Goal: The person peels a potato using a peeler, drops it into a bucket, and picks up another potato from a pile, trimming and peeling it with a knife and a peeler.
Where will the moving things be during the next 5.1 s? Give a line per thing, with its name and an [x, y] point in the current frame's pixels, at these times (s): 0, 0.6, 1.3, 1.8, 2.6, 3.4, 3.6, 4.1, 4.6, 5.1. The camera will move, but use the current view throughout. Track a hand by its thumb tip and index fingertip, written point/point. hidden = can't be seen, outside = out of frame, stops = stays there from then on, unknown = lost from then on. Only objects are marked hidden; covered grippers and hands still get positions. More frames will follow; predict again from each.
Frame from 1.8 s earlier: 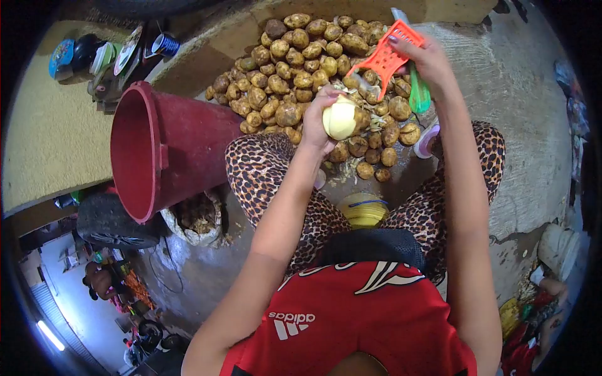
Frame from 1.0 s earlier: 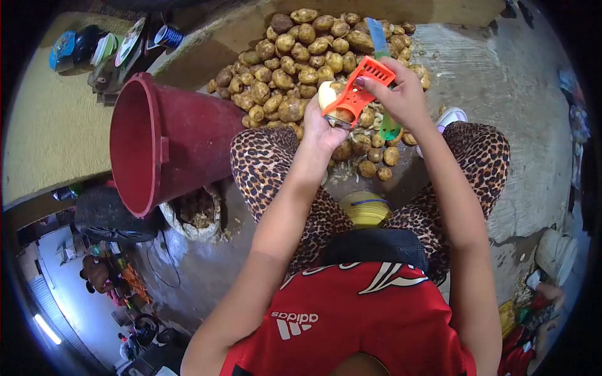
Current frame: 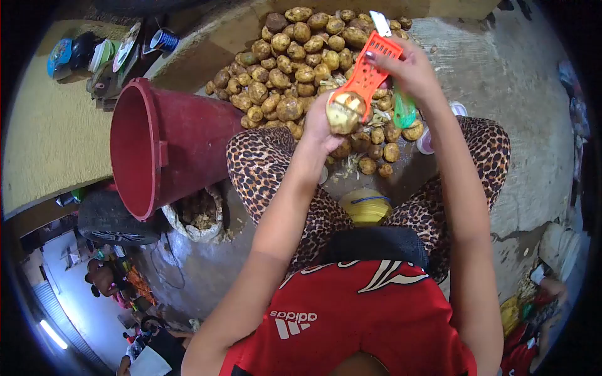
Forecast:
partly peeled potato: [344, 113] [345, 114] [343, 113] [331, 97] [330, 100] [340, 106] [345, 105] [341, 107] [341, 103] [334, 99]
orange peeler: [368, 74] [379, 67] [404, 44] [366, 73] [353, 86] [366, 77] [372, 66] [364, 81] [379, 70] [378, 60]
green-handled knife: [397, 83] [409, 79] [430, 65] [394, 85] [382, 89] [397, 87] [403, 79] [394, 86] [405, 84] [405, 75]
left hand: [335, 86]/[356, 88] [335, 91]/[356, 94] [332, 87]/[359, 93] [303, 76]/[335, 74] [308, 78]/[337, 77] [322, 78]/[349, 77] [327, 78]/[358, 81] [325, 78]/[350, 77] [316, 79]/[349, 79] [313, 75]/[343, 79]
right hand: [371, 55]/[371, 50] [384, 46]/[380, 41] [412, 30]/[410, 27] [374, 60]/[373, 49] [357, 74]/[358, 58] [373, 58]/[373, 49] [379, 50]/[379, 43] [365, 63]/[368, 54] [383, 56]/[385, 49] [384, 51]/[386, 42]

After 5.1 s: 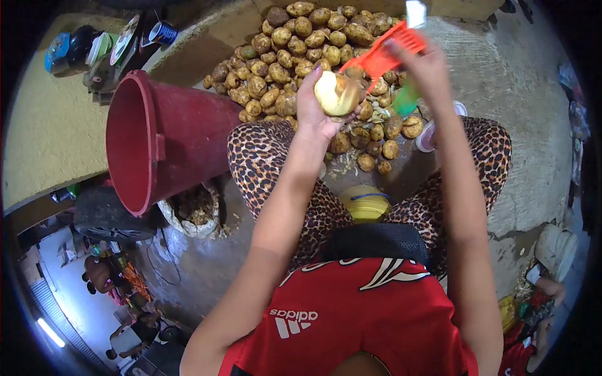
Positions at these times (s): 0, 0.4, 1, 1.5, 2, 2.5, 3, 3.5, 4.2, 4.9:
partly peeled potato: [337, 93] [344, 96] [348, 103] [352, 110] [353, 113] [357, 122] [345, 97] [339, 95] [348, 100] [334, 94]
orange peeler: [384, 55] [384, 58] [374, 71] [404, 44] [377, 86] [385, 91] [404, 50] [391, 52] [380, 67] [376, 75]
green-handled knife: [410, 71] [410, 72] [403, 82] [431, 66] [408, 88] [412, 89] [426, 72] [415, 70] [406, 82] [401, 85]
left hand: [316, 69]/[346, 73] [322, 68]/[355, 75] [331, 69]/[361, 75] [329, 73]/[368, 85] [341, 76]/[375, 83] [353, 84]/[380, 92] [323, 70]/[346, 74] [319, 72]/[339, 74] [325, 68]/[344, 68] [309, 70]/[336, 73]
right hand: [390, 46]/[392, 38] [390, 44]/[391, 37] [377, 57]/[377, 47] [412, 30]/[408, 22] [378, 71]/[372, 53] [384, 71]/[378, 53] [418, 40]/[416, 37] [401, 41]/[403, 32] [383, 51]/[386, 45] [384, 58]/[385, 49]

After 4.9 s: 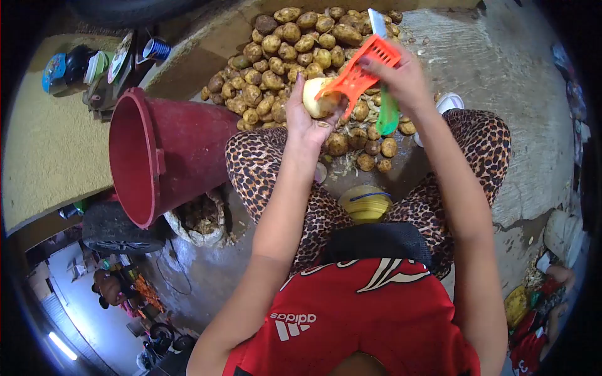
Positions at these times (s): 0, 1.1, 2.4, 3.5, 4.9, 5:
partly peeled potato: [322, 98] [329, 102] [327, 100] [337, 113] [337, 95] [338, 97]
orange peeler: [359, 75] [360, 72] [346, 85] [363, 72] [393, 46] [387, 47]
green-handled knife: [386, 83] [388, 80] [376, 83] [394, 84] [419, 65] [414, 66]
left hand: [295, 76]/[323, 77] [312, 74]/[328, 77] [309, 77]/[335, 77] [327, 88]/[343, 86] [332, 91]/[340, 77] [346, 103]/[347, 77]
right hand: [365, 57]/[366, 49] [365, 52]/[366, 45] [349, 76]/[349, 59] [362, 54]/[366, 48] [403, 32]/[401, 28] [396, 33]/[392, 31]

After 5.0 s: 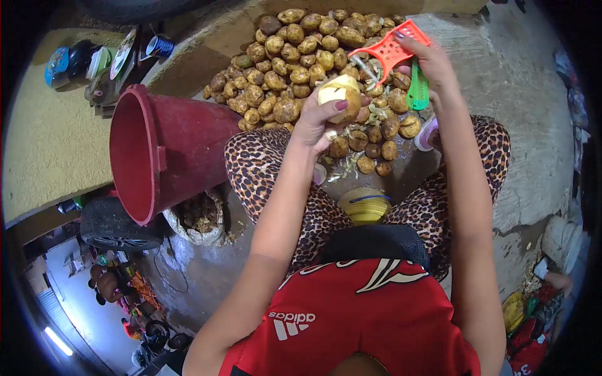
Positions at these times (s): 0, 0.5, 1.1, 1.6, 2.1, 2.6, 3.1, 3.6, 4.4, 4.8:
partly peeled potato: [340, 99] [347, 101] [346, 102] [348, 107] [351, 113] [352, 117] [354, 120] [354, 121] [329, 100] [334, 103]
orange peeler: [389, 51] [380, 56] [389, 53] [393, 51] [364, 83] [367, 74] [384, 58] [401, 46] [350, 87] [374, 61]
green-handled knife: [416, 70] [413, 74] [422, 73] [425, 69] [397, 88] [400, 81] [415, 73] [430, 68] [378, 86] [404, 72]
left hand: [348, 105]/[349, 79] [356, 122]/[351, 81] [357, 126]/[349, 80] [363, 134]/[348, 83] [363, 140]/[353, 90] [367, 146]/[360, 93] [364, 149]/[361, 94] [362, 153]/[363, 102] [310, 80]/[334, 75] [317, 80]/[335, 82]
right hand: [398, 36]/[394, 34] [386, 37]/[385, 31] [400, 31]/[398, 26] [396, 29]/[394, 25] [360, 60]/[359, 50] [369, 56]/[370, 47] [382, 46]/[382, 37] [406, 25]/[409, 23] [352, 76]/[356, 66] [383, 43]/[384, 34]

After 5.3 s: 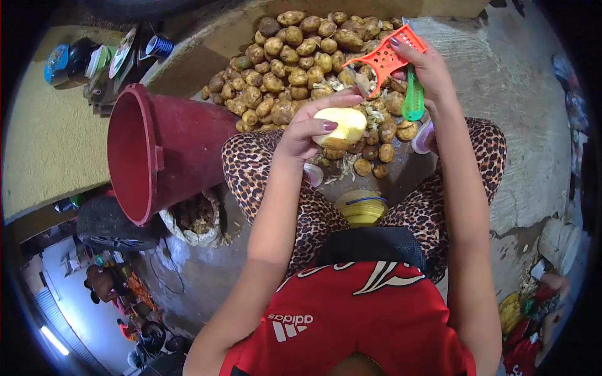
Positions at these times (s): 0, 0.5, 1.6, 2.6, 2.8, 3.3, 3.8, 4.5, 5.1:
partly peeled potato: [339, 127] [329, 117] [335, 116] [336, 112] [336, 110] [314, 98] [321, 95] [332, 98] [333, 106]
orange peeler: [386, 59] [424, 32] [348, 95] [378, 51] [366, 72] [379, 79] [378, 72] [374, 68] [381, 54]
green-handled knife: [411, 77] [438, 63] [375, 91] [406, 68] [393, 83] [405, 89] [403, 85] [400, 80] [408, 71]
left hand: [332, 127]/[356, 101] [316, 100]/[343, 89] [322, 91]/[341, 94] [324, 93]/[348, 93] [323, 90]/[346, 89] [291, 84]/[321, 81] [298, 85]/[319, 76] [355, 121]/[330, 82] [355, 127]/[329, 89]
right hand: [396, 44]/[393, 38] [439, 29]/[433, 27] [347, 84]/[348, 69] [379, 42]/[382, 34] [370, 58]/[369, 48] [378, 64]/[381, 59] [380, 57]/[385, 54] [376, 50]/[376, 43] [388, 38]/[390, 32]

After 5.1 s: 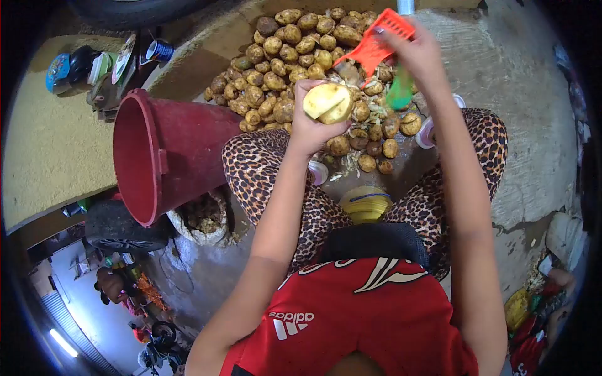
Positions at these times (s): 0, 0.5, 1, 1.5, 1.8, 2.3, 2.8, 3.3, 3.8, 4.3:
partly peeled potato: [328, 102] [327, 97] [320, 101] [312, 101] [319, 104] [315, 103] [314, 102] [325, 105] stops
orange peeler: [374, 48] [395, 41] [350, 72] [376, 42] [350, 65] [335, 85] [377, 59] [348, 78] [340, 80] [365, 58]
green-handled knife: [403, 64] [422, 59] [379, 83] [403, 61] [380, 75] [364, 87] [404, 70] [378, 81] [369, 79] [397, 70]
left hand: [351, 122]/[324, 85] [339, 111]/[328, 84] [292, 84]/[319, 82] [284, 85]/[303, 85] [296, 82]/[319, 82] [297, 83]/[317, 83] [296, 85]/[316, 86] [299, 82]/[328, 82] [299, 86]/[323, 82] [304, 80]/[326, 82]
right hand: [380, 31]/[383, 25] [402, 23]/[404, 20] [356, 51]/[359, 48] [386, 27]/[387, 26] [357, 47]/[361, 41] [337, 76]/[343, 65] [377, 44]/[380, 39] [355, 61]/[358, 56] [344, 70]/[352, 65] [372, 39]/[372, 32]

